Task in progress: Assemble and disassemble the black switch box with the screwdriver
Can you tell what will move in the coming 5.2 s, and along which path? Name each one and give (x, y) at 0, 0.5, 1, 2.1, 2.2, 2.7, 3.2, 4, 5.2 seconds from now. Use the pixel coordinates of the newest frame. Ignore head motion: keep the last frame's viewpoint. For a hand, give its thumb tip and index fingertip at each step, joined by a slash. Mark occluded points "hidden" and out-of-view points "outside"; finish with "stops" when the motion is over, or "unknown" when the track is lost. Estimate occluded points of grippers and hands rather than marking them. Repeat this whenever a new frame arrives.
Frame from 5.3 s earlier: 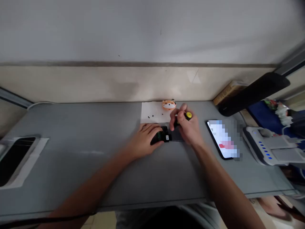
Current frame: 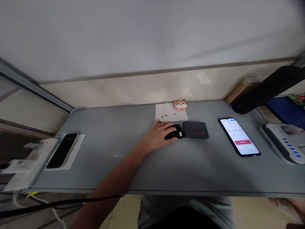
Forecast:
black and yellow screwdriver: hidden hidden (253, 117) (188, 102) (186, 102) (186, 108) (185, 107) (179, 111) (178, 113)
small black screw: (174, 114) (174, 114) (174, 114) (175, 112) (174, 112) (167, 120) (166, 122) hidden hidden
left hand: (176, 137)/(176, 131) (176, 137)/(176, 131) (175, 137)/(177, 132) (172, 133)/(176, 129) (168, 129)/(173, 126) (164, 122)/(165, 119) (164, 121)/(165, 123) (159, 123)/(162, 122) (161, 124)/(165, 126)

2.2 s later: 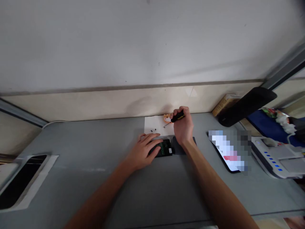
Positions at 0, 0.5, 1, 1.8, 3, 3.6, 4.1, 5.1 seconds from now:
black and yellow screwdriver: (174, 119) (175, 125) (173, 124) (167, 129) stops
small black screw: (164, 127) (156, 135) (155, 137) hidden hidden hidden hidden hidden
left hand: (157, 146)/(162, 142) (153, 138)/(154, 135) (153, 137)/(154, 138) (148, 138)/(151, 137) (150, 140)/(155, 142) stops
right hand: (185, 107)/(182, 113) (188, 111)/(185, 118) (185, 112)/(184, 119) (177, 114)/(176, 123) stops

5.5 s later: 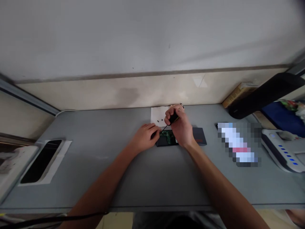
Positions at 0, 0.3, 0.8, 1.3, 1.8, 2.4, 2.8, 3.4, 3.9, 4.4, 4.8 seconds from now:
black and yellow screwdriver: (171, 122) (168, 121) (169, 121) (173, 120) (174, 120) (170, 121) (169, 120) (169, 121) (174, 119) (199, 139) (198, 136)
dark vented switch box cover: (197, 136) (197, 136) (197, 136) (197, 136) (197, 136) (197, 136) (197, 136) (197, 136) (197, 136) (192, 137) (188, 140)
left hand: (157, 131)/(161, 132) (157, 131)/(160, 133) (157, 131)/(161, 132) (157, 131)/(161, 132) (157, 131)/(160, 133) (157, 136)/(155, 140) (155, 140)/(153, 141) (153, 131)/(156, 131) (154, 133)/(161, 133) (159, 148)/(163, 125) (163, 148)/(166, 127)
right hand: (175, 107)/(175, 115) (169, 110)/(166, 117) (173, 106)/(173, 115) (179, 103)/(180, 114) (181, 103)/(181, 113) (170, 111)/(170, 117) (173, 108)/(170, 114) (170, 109)/(173, 113) (184, 103)/(176, 111) (196, 145)/(189, 130) (194, 147)/(184, 133)

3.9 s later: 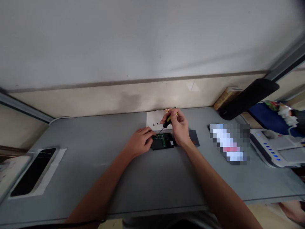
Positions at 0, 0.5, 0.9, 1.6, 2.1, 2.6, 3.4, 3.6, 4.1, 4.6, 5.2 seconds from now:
black and yellow screwdriver: (167, 123) (192, 140) (191, 138) (179, 143) (178, 121) (175, 121) (180, 127) (179, 128) (181, 128) (173, 124) (193, 123)
black switch box base with circuit board: (163, 141) (163, 141) (167, 141) (165, 146) (171, 146) (168, 141) (167, 137) (168, 138) (169, 138) stops
dark vented switch box cover: (192, 138) (185, 138) (181, 141) (171, 145) (173, 143) (169, 139) (168, 134) (168, 135) (169, 135) stops
left hand: (149, 137)/(156, 136) (155, 151)/(158, 129) (159, 151)/(161, 130) (164, 153)/(167, 137) (163, 153)/(166, 138) (159, 143)/(163, 138) (161, 141)/(158, 132) (161, 141)/(160, 134) (159, 139)/(158, 140) (156, 139)/(160, 140) (167, 137)/(168, 137)
right hand: (175, 108)/(169, 115) (190, 146)/(183, 132) (187, 148)/(178, 135) (173, 144)/(168, 138) (187, 112)/(178, 120) (181, 114)/(174, 121) (189, 111)/(183, 124) (188, 112)/(182, 125) (191, 112)/(183, 124) (178, 117)/(172, 124) (203, 108)/(198, 119)

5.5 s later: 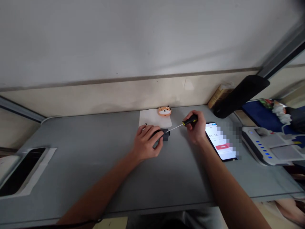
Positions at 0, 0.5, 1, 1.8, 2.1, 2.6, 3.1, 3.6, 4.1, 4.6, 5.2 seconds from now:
black and yellow screwdriver: (185, 123) (183, 123) (182, 123) (183, 123) (183, 124) (185, 126) (185, 126) (185, 126) (167, 120) (165, 122) (179, 119)
small black screw: (146, 124) (146, 124) (146, 124) (146, 124) (146, 124) (146, 124) (146, 124) (146, 124) (146, 124) (147, 124) (160, 121)
left hand: (160, 137)/(163, 135) (160, 137)/(166, 134) (161, 135)/(167, 135) (146, 140)/(150, 133) (139, 138)/(147, 131) (135, 133)/(143, 129) (135, 132)/(143, 128) (137, 131)/(145, 129) (139, 125)/(144, 121) (134, 125)/(140, 123) (149, 135)/(150, 132)
right hand: (193, 109)/(190, 119) (189, 111)/(187, 119) (189, 111)/(188, 118) (189, 110)/(187, 119) (189, 112)/(187, 121) (190, 112)/(189, 123) (190, 111)/(189, 123) (193, 110)/(189, 120) (171, 114)/(166, 120) (170, 115)/(165, 121) (188, 112)/(184, 117)

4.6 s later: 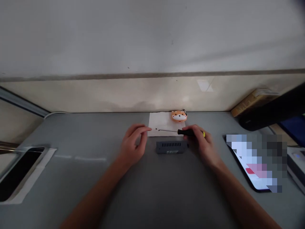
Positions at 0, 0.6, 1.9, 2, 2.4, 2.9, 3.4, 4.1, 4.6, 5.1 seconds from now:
black and yellow screwdriver: (183, 132) (203, 131) (199, 136) (195, 137) (192, 138) stops
black switch box base with circuit board: (171, 149) (173, 154) (176, 145) stops
small black screw: (159, 130) (175, 129) hidden hidden hidden hidden hidden hidden hidden hidden
left hand: (145, 133)/(152, 131) (162, 147)/(163, 143) (161, 137)/(163, 148) (155, 135)/(162, 141) (151, 143)/(159, 141) (156, 145)/(164, 144) stops
right hand: (191, 125)/(182, 131) (216, 124)/(210, 129) (211, 125)/(208, 132) (209, 126)/(207, 133) (203, 128)/(201, 135) (204, 129)/(202, 136) (208, 132)/(204, 139) stops

